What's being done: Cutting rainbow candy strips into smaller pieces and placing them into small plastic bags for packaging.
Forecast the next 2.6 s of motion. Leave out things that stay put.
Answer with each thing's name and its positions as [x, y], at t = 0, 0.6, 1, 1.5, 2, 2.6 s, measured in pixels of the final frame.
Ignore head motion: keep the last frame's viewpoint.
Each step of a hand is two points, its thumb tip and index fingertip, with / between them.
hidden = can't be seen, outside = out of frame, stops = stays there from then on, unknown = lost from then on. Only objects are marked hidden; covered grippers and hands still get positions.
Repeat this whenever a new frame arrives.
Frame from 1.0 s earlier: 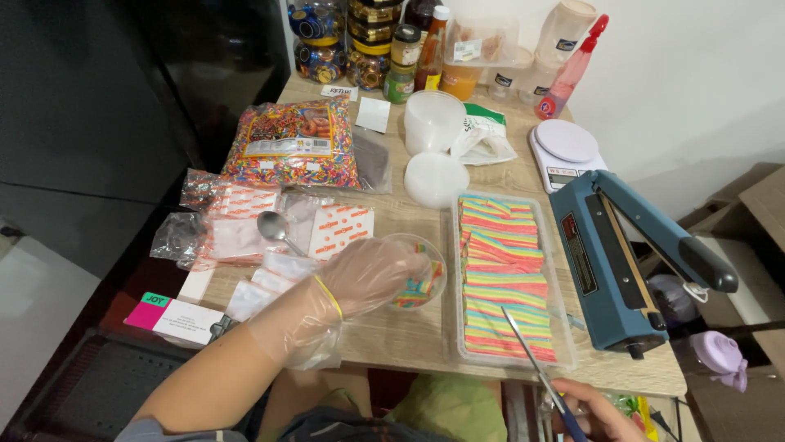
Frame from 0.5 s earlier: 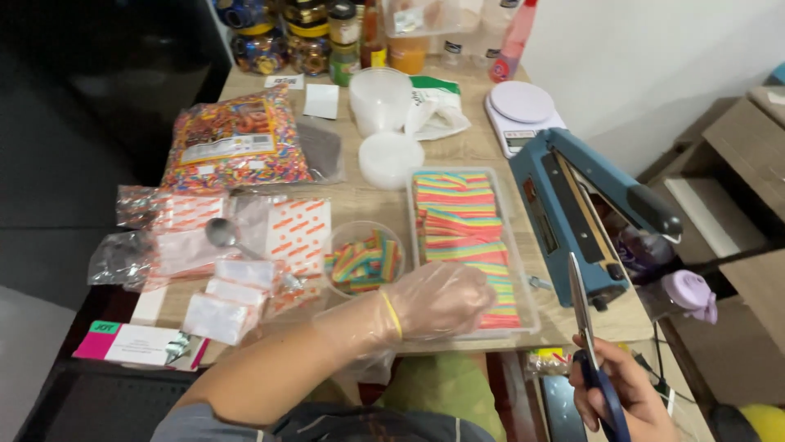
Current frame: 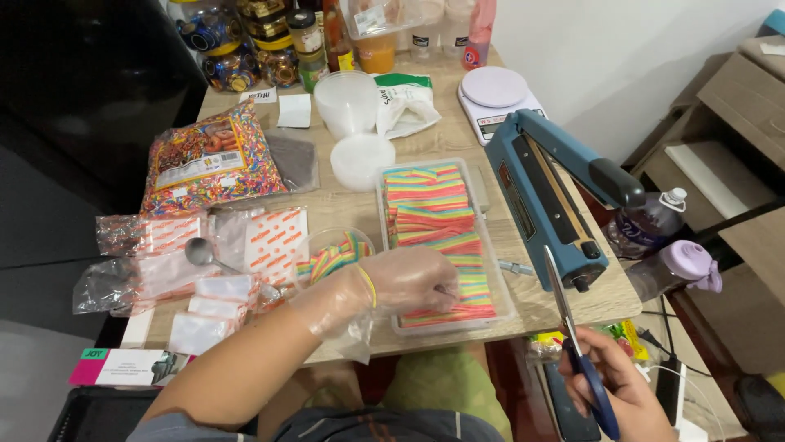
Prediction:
blue-handled scissors: [573, 340] [567, 339] [553, 326] [435, 330] [428, 321] [526, 326]
rainbow candy strip: hidden hidden [439, 234] [348, 254] [307, 272] hidden
left hand: [445, 302]/[428, 295] [432, 300]/[432, 309] [425, 242]/[426, 236] [329, 282]/[359, 261] [288, 298]/[328, 279] [326, 247]/[339, 243]
right hand: [578, 374]/[567, 330] [572, 374]/[564, 329] [562, 368]/[554, 322] [475, 402]/[442, 324] [450, 366]/[431, 318] [538, 377]/[525, 317]

